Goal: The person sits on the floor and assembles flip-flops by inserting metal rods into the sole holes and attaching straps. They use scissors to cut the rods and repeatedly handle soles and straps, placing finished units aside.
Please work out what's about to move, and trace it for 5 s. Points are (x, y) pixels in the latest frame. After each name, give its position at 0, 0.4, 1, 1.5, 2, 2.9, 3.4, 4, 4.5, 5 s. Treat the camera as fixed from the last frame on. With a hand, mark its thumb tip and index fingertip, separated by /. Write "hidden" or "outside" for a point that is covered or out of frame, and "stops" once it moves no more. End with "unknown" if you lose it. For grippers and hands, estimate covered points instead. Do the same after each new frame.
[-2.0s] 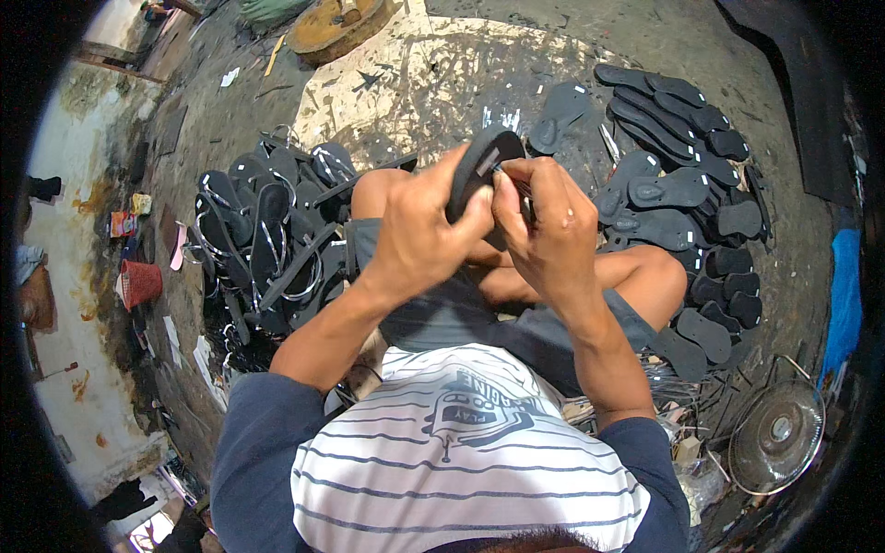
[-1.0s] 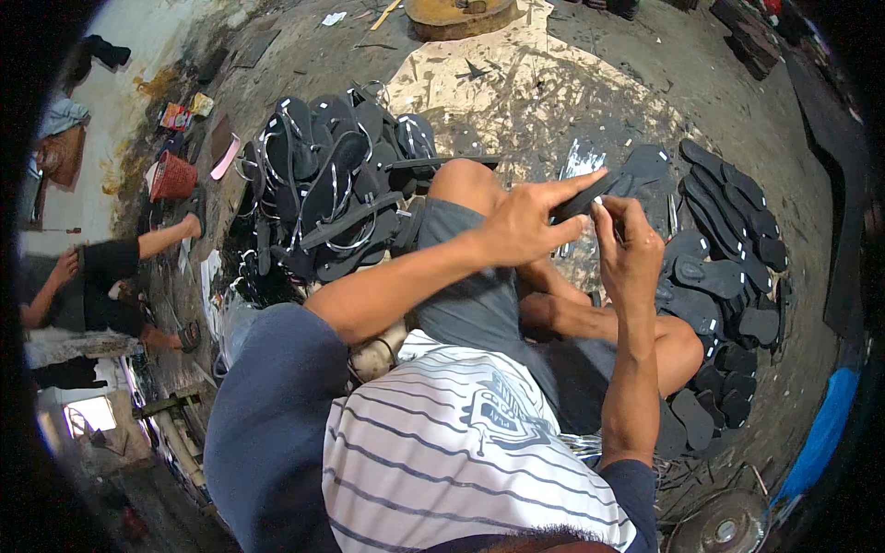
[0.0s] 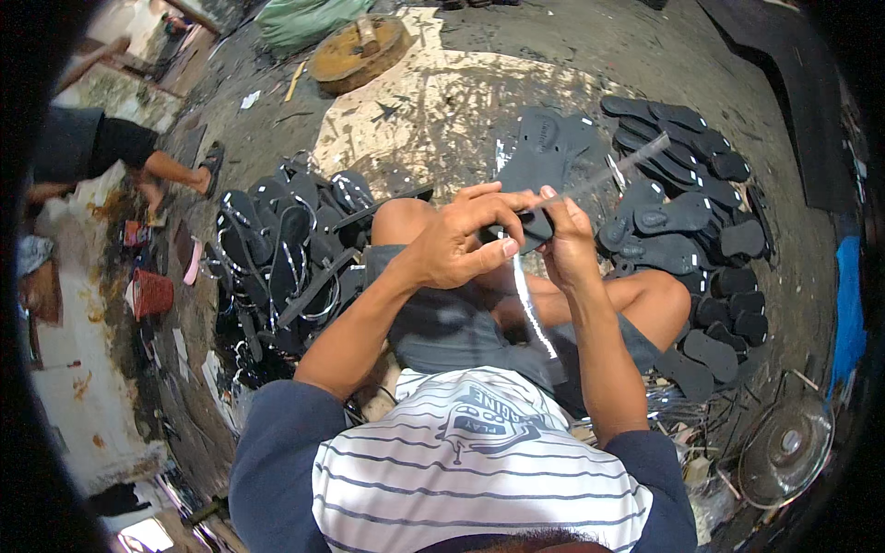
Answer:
black flip-flop sole: (523, 228) (485, 200) (492, 196) (493, 190) (492, 183) (509, 190) (506, 193) (521, 218) (510, 196) (418, 243)
shiny silver flip-flop strap: (532, 242) (489, 262) (512, 271) (495, 251) (495, 246) (476, 225) (495, 246) (526, 280) (514, 206) hidden
black flip-flop sole: (673, 216) (673, 216) (673, 216) (673, 216) (673, 216) (673, 216) (673, 216) (673, 216) (673, 216) (639, 217)
left hand: (513, 235)/(514, 222) (453, 140)/(482, 138) (498, 186)/(502, 181) (507, 198)/(512, 190) (511, 197)/(514, 191) (509, 214)/(506, 185) (510, 205)/(506, 185) (514, 224)/(523, 194) (501, 212)/(503, 184) (235, 205)/(223, 179)
right hand: (549, 188)/(532, 191) (517, 209)/(505, 204) (539, 182)/(543, 176) (535, 185)/(542, 179) (523, 192)/(534, 185) (524, 191)/(538, 187) (525, 190)/(531, 181) (525, 211)/(536, 208) (512, 214)/(524, 207) (640, 174)/(665, 176)

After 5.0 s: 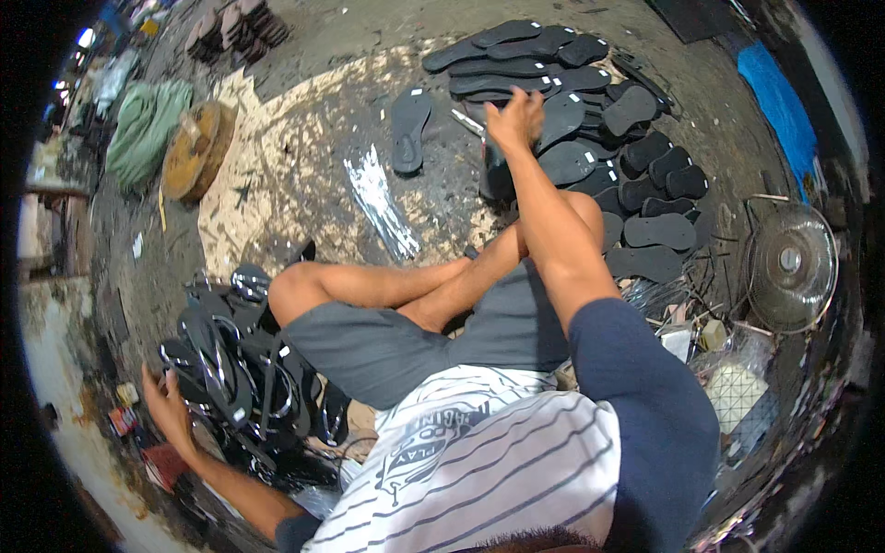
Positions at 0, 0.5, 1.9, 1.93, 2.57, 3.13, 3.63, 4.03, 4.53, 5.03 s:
black flip-flop sole: (293, 324) (266, 395) stops
black flip-flop sole: (501, 155) (386, 143) (346, 376) (346, 376) (346, 376) (336, 352) (274, 287) (275, 283) (277, 262) (322, 255)
shiny silver flip-flop strap: hidden hidden (342, 218) (339, 217) (348, 240) (378, 347) (316, 257) (319, 266) (338, 236) (351, 230)
left hand: (167, 365)/(147, 350) (310, 223)/(290, 203) (306, 240)/(300, 216) (305, 237)/(298, 213) (322, 245)/(313, 211) (320, 329)/(303, 300) (305, 266)/(297, 243) (309, 274)/(298, 249) (326, 255)/(301, 217) (315, 242)/(316, 212)
right hand: (484, 113)/(510, 98) (405, 209)/(410, 163) (359, 230)/(351, 209) (354, 231)/(345, 208) (346, 248)/(338, 232) (470, 529)/(463, 517) (331, 267)/(333, 250) (329, 271)/(336, 257) (334, 243)/(341, 230) (357, 236)/(360, 221)

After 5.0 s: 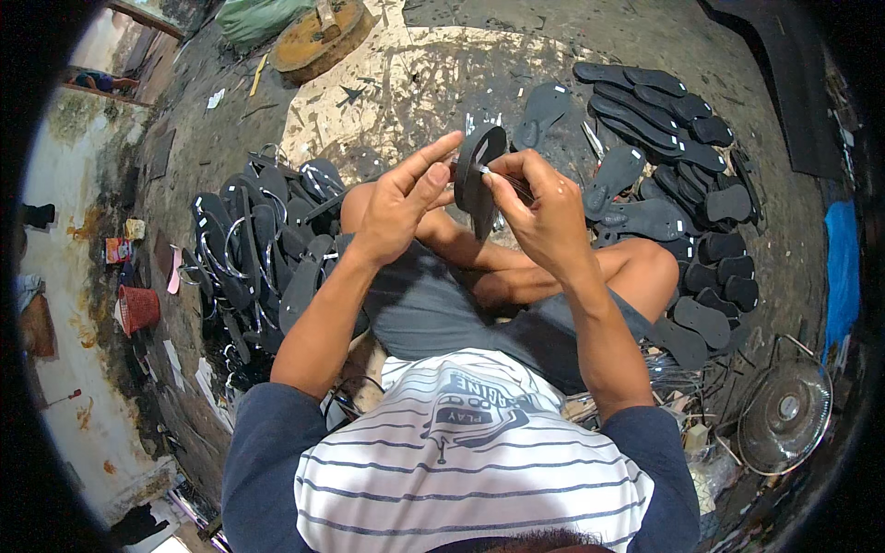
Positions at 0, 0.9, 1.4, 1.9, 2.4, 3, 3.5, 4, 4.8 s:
black flip-flop sole: (478, 177) (523, 162) (420, 169) (451, 177) (461, 172) (457, 171) (479, 166) (478, 155) (479, 139)
shiny silver flip-flop strap: (487, 173) (427, 246) (491, 201) (474, 256) (473, 247) (474, 244) (492, 159) (498, 188) (501, 169)
left hand: (447, 165)/(455, 139) (422, 156)/(435, 139) (411, 136)/(421, 127) (467, 188)/(466, 178) (473, 188)/(466, 176) (467, 184)/(454, 159) (470, 177)/(477, 150) (472, 186)/(469, 147) (476, 179)/(461, 136)
right hand: (490, 181)/(498, 170) (516, 179)/(514, 199) (524, 192)/(545, 177) (492, 182)/(498, 171) (494, 177)/(504, 170) (480, 181)/(489, 169) (497, 166)/(504, 162) (482, 181)/(492, 174) (484, 173)/(491, 159)

